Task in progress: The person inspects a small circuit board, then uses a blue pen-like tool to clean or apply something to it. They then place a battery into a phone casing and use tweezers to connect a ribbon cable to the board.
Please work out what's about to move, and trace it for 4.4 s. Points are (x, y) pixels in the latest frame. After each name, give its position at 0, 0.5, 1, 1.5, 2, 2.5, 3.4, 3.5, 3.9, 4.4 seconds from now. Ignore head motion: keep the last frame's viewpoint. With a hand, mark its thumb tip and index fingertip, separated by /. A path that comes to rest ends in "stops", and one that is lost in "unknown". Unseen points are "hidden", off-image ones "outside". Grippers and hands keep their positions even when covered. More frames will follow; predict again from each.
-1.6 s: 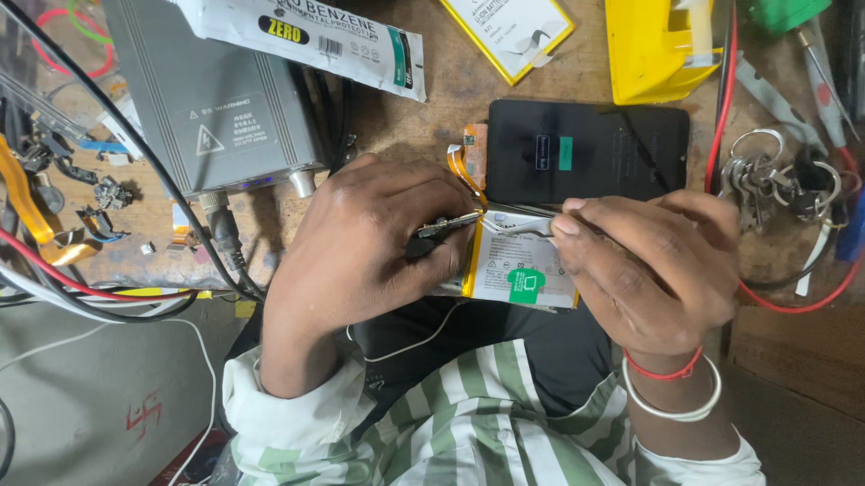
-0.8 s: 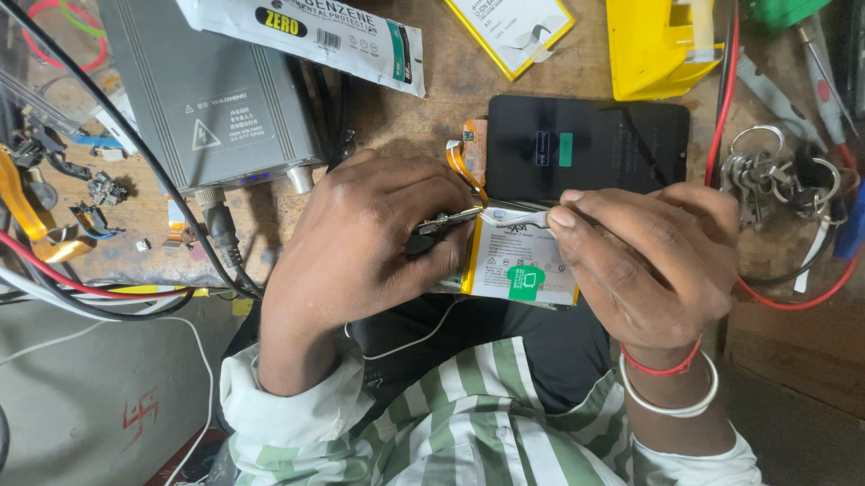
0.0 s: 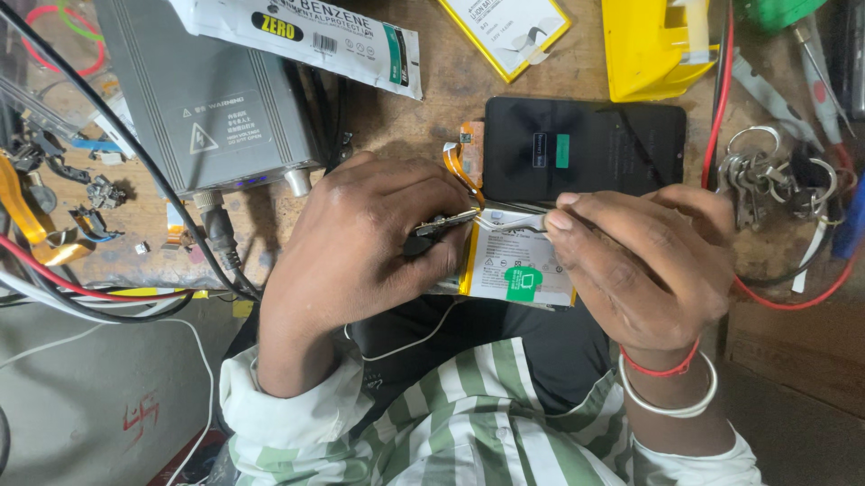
curved metal tweezers: (545, 217) (546, 217) (546, 218) (547, 218) (545, 216) (543, 219) (543, 216) (541, 218) (577, 228) (640, 243)
right hand: (556, 223)/(556, 227) (553, 219)/(556, 227) (555, 222)/(554, 226) (552, 225)/(560, 228) (554, 220)/(557, 227) (553, 220)/(552, 227) (552, 215)/(553, 222) (552, 219)/(553, 226) (570, 245)/(593, 234) (627, 247)/(671, 240)

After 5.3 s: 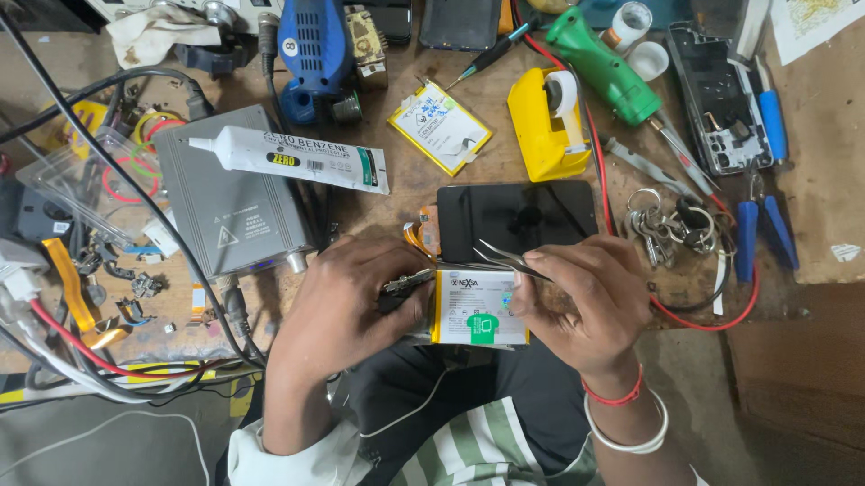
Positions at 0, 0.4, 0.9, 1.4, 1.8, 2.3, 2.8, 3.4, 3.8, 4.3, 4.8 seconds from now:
curved metal tweezers: (527, 266) (524, 265) (512, 277) (516, 303) (570, 384) (486, 389) (499, 375) (502, 371) (503, 369) (504, 369) (510, 368)
small phone circuit board: (407, 282) (406, 284) (405, 284) (404, 289) (407, 290) (411, 299) (410, 299) (413, 298) (411, 294) stops
left hand: (421, 298)/(422, 267) (420, 298)/(421, 266) (419, 297)/(420, 266) (415, 303)/(418, 272) (417, 304)/(419, 274) (421, 313)/(425, 281) (420, 317)/(422, 285) (418, 318)/(420, 284) (419, 318)/(421, 279) stops
right hand: (515, 272)/(537, 258) (513, 272)/(536, 258) (503, 288)/(522, 272) (508, 310)/(530, 296) (555, 379)/(591, 375) (484, 389)/(489, 377) (494, 383)/(499, 366) (499, 376)/(504, 361) (499, 374)/(505, 358) stops

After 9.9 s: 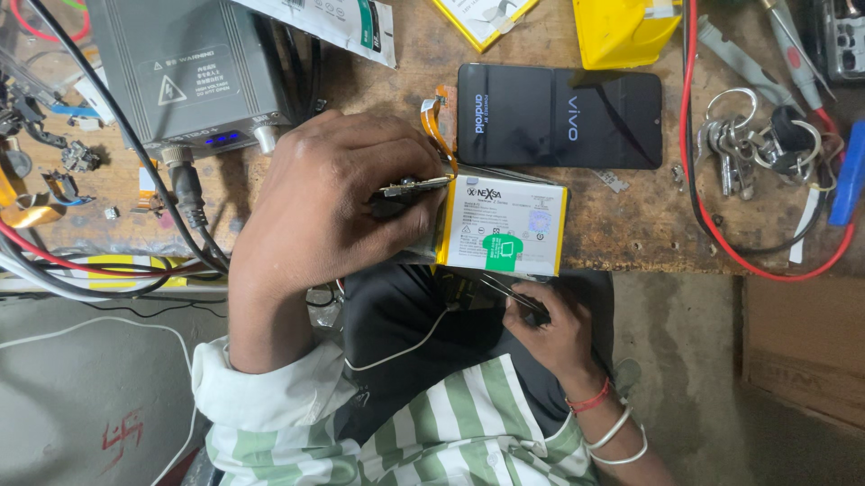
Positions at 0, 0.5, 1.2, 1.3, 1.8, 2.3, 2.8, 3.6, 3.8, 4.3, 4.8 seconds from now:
small phone circuit board: (411, 188) (411, 188) (412, 188) (410, 189) (410, 189) (411, 189) (411, 189) (410, 191) (411, 195) (408, 199) (398, 217)
left hand: (423, 211)/(430, 168) (423, 213)/(431, 173) (426, 213)/(432, 173) (425, 214)/(432, 172) (424, 213)/(430, 173) (425, 211)/(431, 171) (421, 214)/(430, 174) (424, 214)/(431, 173) (424, 216)/(429, 179) (426, 217)/(426, 186) (382, 244)/(411, 193)

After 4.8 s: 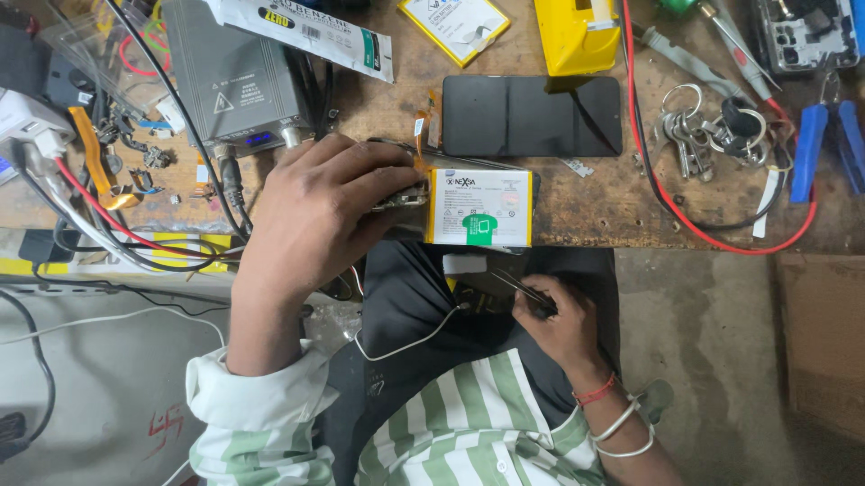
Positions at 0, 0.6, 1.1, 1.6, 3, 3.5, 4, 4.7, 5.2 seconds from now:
curved metal tweezers: (527, 292) (572, 313) (600, 272) (559, 170) (594, 203) (587, 155) (570, 114) (587, 151) (621, 207)
small phone circuit board: (403, 196) (400, 204) (394, 200) (391, 200) (383, 202) (377, 204) (371, 211) (362, 215) (364, 212)
black phone display with orange ribbon cable: (531, 116) (531, 116) (531, 116) (531, 116) (531, 116) (531, 116) (525, 119) (548, 139) (588, 193)
left hand: (390, 220)/(412, 174) (380, 226)/(402, 178) (380, 208)/(399, 173) (375, 231)/(390, 161) (398, 247)/(376, 144) (398, 245)/(371, 144) (390, 254)/(360, 155) (382, 257)/(353, 164) (383, 256)/(355, 162)
right hand: (517, 296)/(527, 281) (558, 304)/(569, 292) (553, 253)/(583, 236) (500, 188)/(523, 152) (522, 241)/(550, 153) (548, 180)/(543, 96) (550, 170)/(523, 24) (568, 198)/(514, 76) (592, 248)/(576, 121)

